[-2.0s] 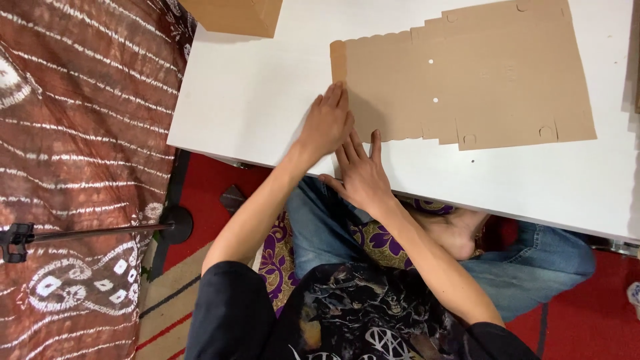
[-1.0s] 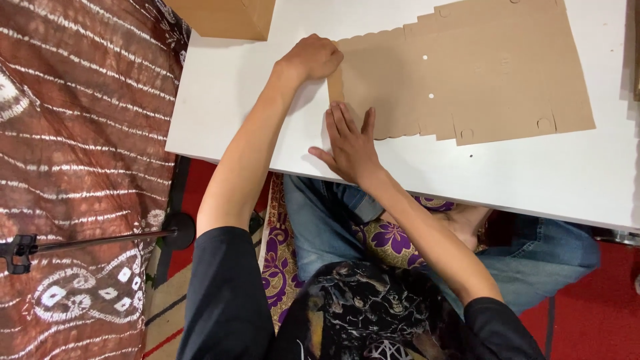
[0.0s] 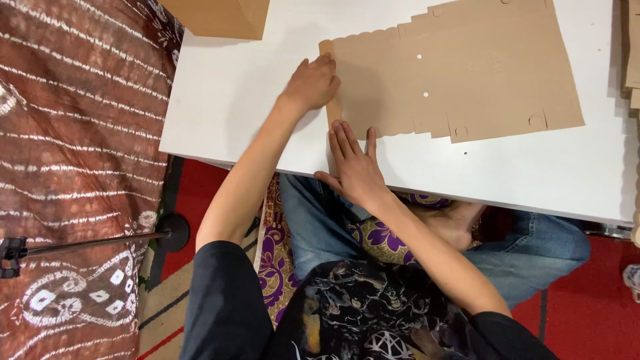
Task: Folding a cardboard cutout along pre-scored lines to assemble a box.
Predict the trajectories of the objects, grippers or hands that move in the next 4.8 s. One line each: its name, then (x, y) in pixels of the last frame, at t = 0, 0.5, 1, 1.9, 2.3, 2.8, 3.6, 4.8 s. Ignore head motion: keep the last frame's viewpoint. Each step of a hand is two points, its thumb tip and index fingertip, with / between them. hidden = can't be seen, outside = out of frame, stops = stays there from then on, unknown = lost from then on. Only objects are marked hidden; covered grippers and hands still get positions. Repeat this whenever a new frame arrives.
left hand: (332, 75)/(331, 74) (344, 126)/(338, 105) (332, 66)/(326, 75) (328, 52)/(318, 69) (336, 102)/(333, 83) (339, 101)/(335, 83) (331, 48)/(317, 60) (340, 73)/(333, 58)
right hand: (314, 173)/(331, 130) (315, 174)/(324, 135) (314, 170)/(330, 129) (303, 142)/(324, 104) (307, 165)/(323, 125) (308, 165)/(321, 126) (298, 98)/(317, 67) (311, 165)/(329, 129)

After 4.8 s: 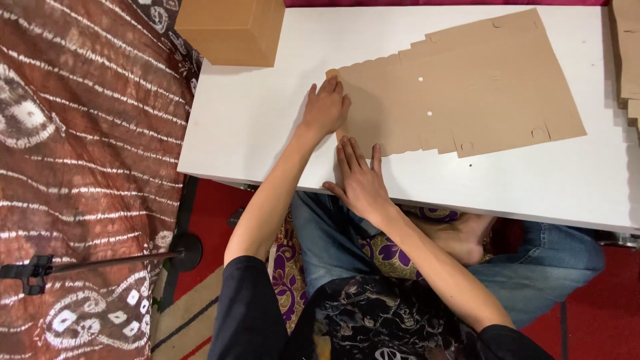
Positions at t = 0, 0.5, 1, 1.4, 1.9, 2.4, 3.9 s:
left hand: (347, 97)/(340, 83) (344, 87)/(336, 94) (340, 98)/(337, 101) (351, 151)/(348, 132) (341, 97)/(336, 92) (341, 86)/(335, 99) (342, 103)/(338, 95)
right hand: (321, 183)/(338, 148) (306, 121)/(323, 96) (324, 184)/(340, 148) (323, 187)/(333, 152) (320, 183)/(338, 148) (308, 123)/(322, 95) (324, 192)/(339, 155)

